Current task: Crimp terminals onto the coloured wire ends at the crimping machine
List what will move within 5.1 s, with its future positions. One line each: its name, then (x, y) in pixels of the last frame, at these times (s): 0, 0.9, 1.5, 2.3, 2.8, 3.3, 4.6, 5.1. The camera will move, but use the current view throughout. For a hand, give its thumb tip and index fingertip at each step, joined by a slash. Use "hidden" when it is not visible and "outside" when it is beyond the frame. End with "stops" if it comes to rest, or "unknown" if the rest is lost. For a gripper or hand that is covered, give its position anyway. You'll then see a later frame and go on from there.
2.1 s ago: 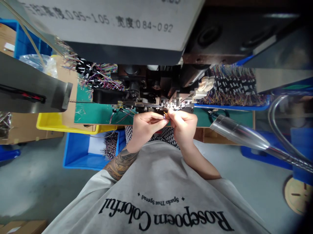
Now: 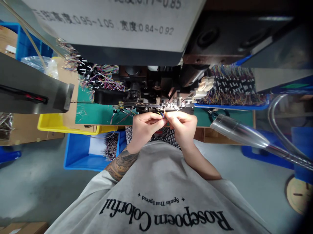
right hand: (168, 113)/(164, 118) (169, 107)/(165, 116) (171, 110)/(166, 116) (170, 108)/(165, 116) (168, 108)/(163, 115) (169, 107)/(163, 115) (168, 112)/(163, 115) (169, 108)/(165, 114)

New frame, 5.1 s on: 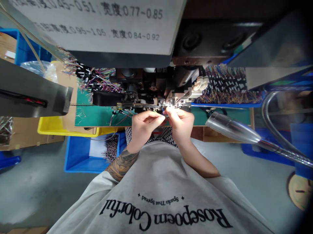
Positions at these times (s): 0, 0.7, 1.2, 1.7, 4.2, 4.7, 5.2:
short black cable with coloured wires: hidden hidden hidden hidden (108, 116) (162, 124) (161, 124)
left hand: (164, 117)/(162, 117) (165, 118)/(162, 118) (166, 119)/(164, 118) (165, 118)/(163, 118) (112, 118)/(109, 117) (163, 130)/(161, 129) (166, 130)/(167, 125)

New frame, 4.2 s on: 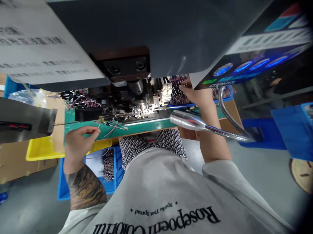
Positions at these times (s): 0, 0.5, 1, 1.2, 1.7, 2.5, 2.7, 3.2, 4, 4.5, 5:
short black cable with coloured wires: (96, 130) (144, 129) (143, 129) (141, 125) (142, 122) stops
left hand: (100, 132)/(98, 131) (144, 134)/(144, 134) (148, 134)/(149, 130) (147, 127)/(147, 125) (145, 123)/(144, 124) stops

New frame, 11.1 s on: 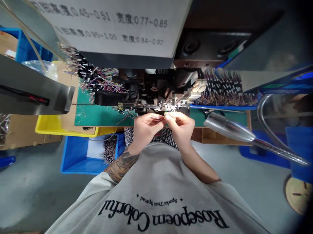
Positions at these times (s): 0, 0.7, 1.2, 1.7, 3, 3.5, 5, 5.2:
short black cable with coloured wires: (164, 118) (164, 118) (166, 119) (167, 121) (162, 136) stops
left hand: (169, 122)/(165, 119) (169, 123)/(166, 123) (171, 126)/(167, 123) (173, 127)/(167, 125) (156, 116)/(157, 114) (158, 116)/(155, 119) (162, 120)/(157, 121) (161, 118)/(157, 120)
right hand: (166, 115)/(164, 115) (166, 116)/(163, 116) (168, 117)/(167, 117) (169, 116)/(167, 116) (162, 144)/(160, 147) stops

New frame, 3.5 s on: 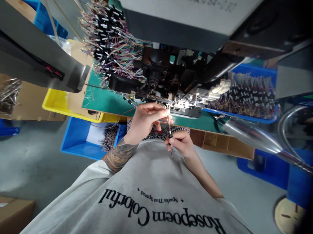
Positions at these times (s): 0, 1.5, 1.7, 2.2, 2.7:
left hand: (170, 111)/(166, 114) (175, 116)/(168, 116) (174, 113)/(168, 115) (174, 115)/(165, 116) (170, 112)/(167, 110)

